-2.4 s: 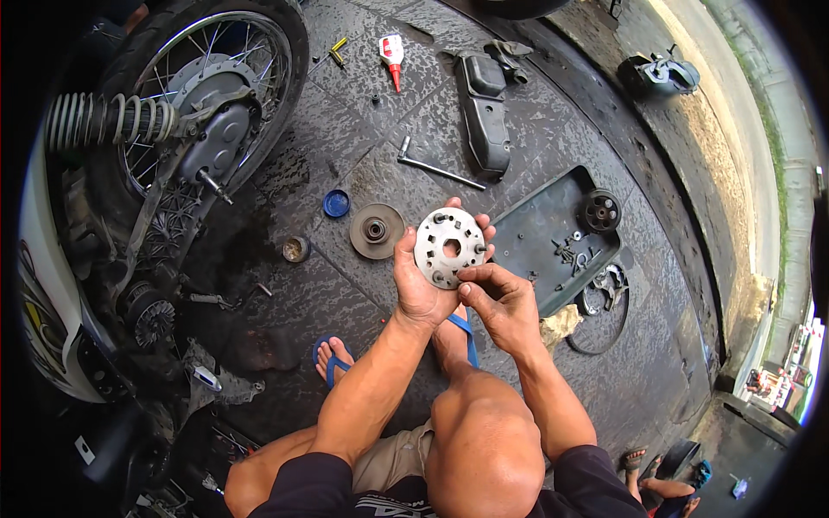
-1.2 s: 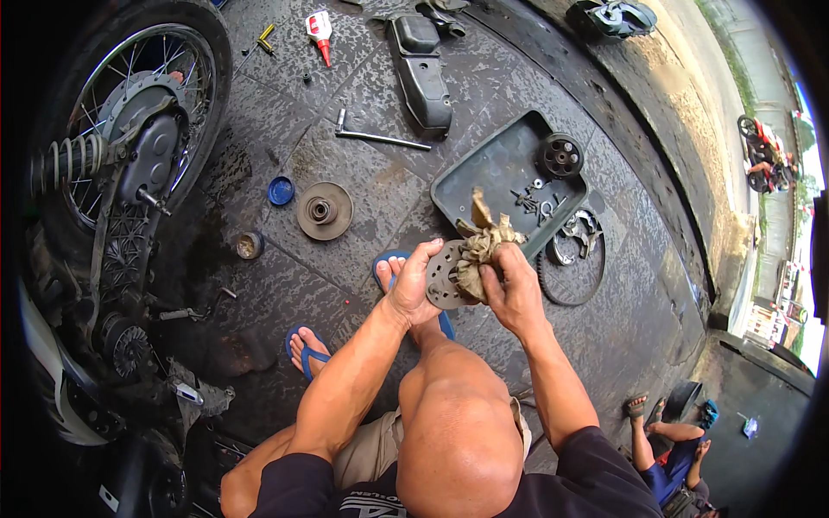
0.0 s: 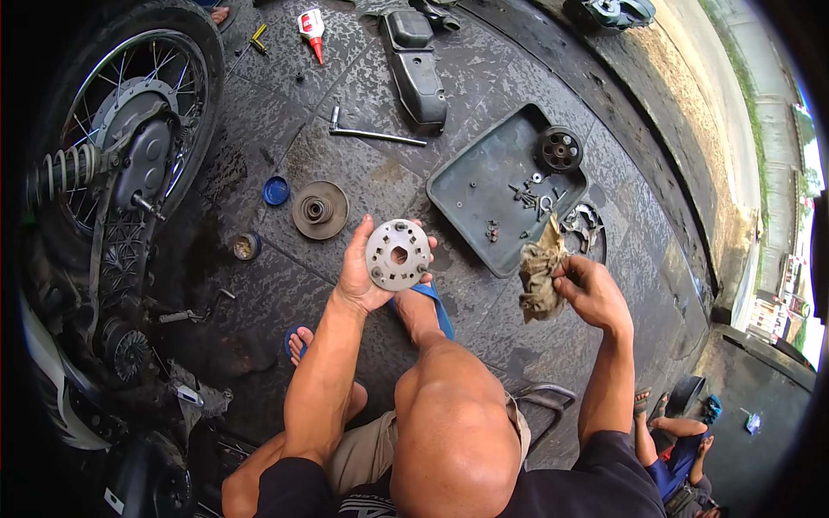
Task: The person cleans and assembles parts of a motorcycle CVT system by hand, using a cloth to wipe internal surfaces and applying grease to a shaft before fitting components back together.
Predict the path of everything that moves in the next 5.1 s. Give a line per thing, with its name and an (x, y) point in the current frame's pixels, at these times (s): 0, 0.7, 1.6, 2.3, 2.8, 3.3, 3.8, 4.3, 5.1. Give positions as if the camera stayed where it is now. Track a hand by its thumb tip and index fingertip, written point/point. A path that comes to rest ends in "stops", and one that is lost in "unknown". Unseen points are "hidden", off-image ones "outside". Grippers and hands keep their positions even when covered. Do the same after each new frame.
round metal clutch plate with holes: (398, 255) (425, 243) (383, 234) (387, 228) (396, 237) (408, 265) (397, 255) (396, 252) (401, 249)
dirty beige rag: (543, 272) (518, 255) stops
small dark rubber damper: hidden (424, 275) (386, 263) (386, 261) (387, 269) (393, 290) (386, 282) stops
small dark rubber damper: hidden hidden (476, 186) (465, 211) (432, 236) (432, 265) (424, 255) (423, 248) (432, 246)
small dark rubber damper: hidden hidden hidden hidden hidden hidden (493, 229) (508, 232) (486, 246)
left hand: (369, 214)/(424, 224) (390, 219)/(434, 203) (346, 217)/(386, 196) (341, 206)/(392, 186) (357, 207)/(413, 196) (382, 231)/(429, 234) (369, 226)/(415, 222) (361, 221)/(413, 214) (364, 215)/(421, 209)
right hand: (559, 279)/(560, 274) (427, 280)/(429, 274) (478, 189)/(484, 181) (466, 209)/(461, 203) (434, 235)/(440, 234) (436, 269)/(441, 269) (493, 238)/(498, 230) (503, 231)/(505, 229) (499, 231)/(486, 243)

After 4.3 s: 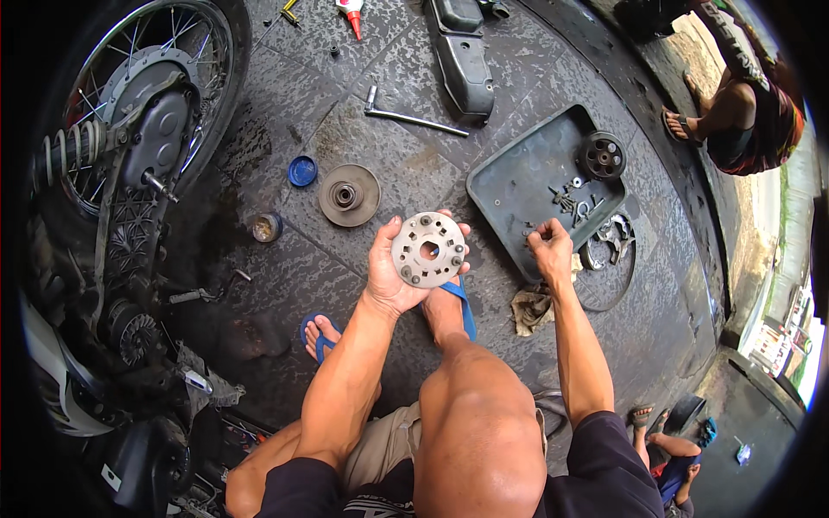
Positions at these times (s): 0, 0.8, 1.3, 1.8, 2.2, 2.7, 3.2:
round metal clutch plate with holes: (429, 250) (438, 248) (442, 247) (450, 253) (448, 258) (448, 262) (444, 253)
small dark rubber damper: (540, 234) (529, 257) (519, 267) (464, 230) hidden hidden hidden
left hand: (394, 215)/(450, 211) (399, 209)/(461, 208) (398, 208)/(461, 208) (414, 216)/(466, 218) (420, 220)/(468, 227) (417, 225)/(462, 228) (409, 216)/(463, 218)
right hand: (534, 233)/(537, 231) (544, 243)/(529, 253) (532, 267)/(518, 254) (470, 242)/(472, 227) (455, 248)/(458, 234) (476, 262)/(476, 244) (480, 258)/(482, 236)

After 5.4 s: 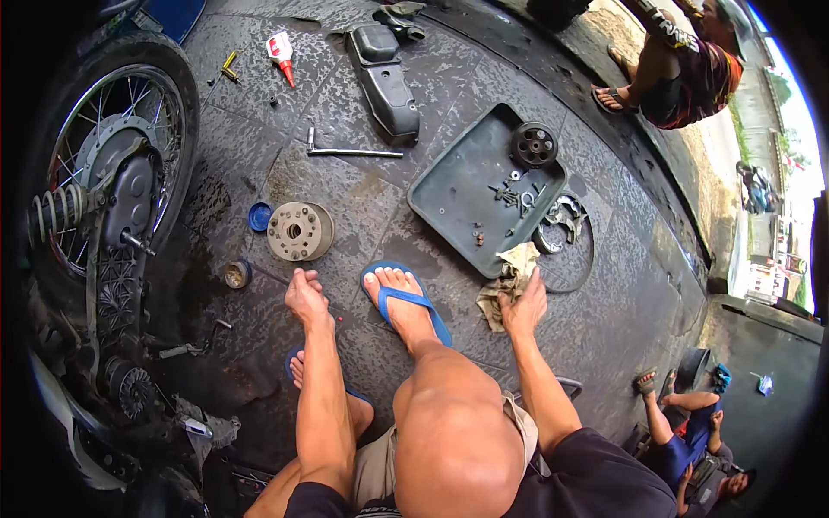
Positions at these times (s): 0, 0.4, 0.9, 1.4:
dirty beige rag: (508, 282) (459, 239) hidden outside
left hand: (300, 267)/(315, 270) (432, 208)/(454, 203) unknown
right hand: (506, 292)/(530, 269) (454, 260)/(445, 251) unknown

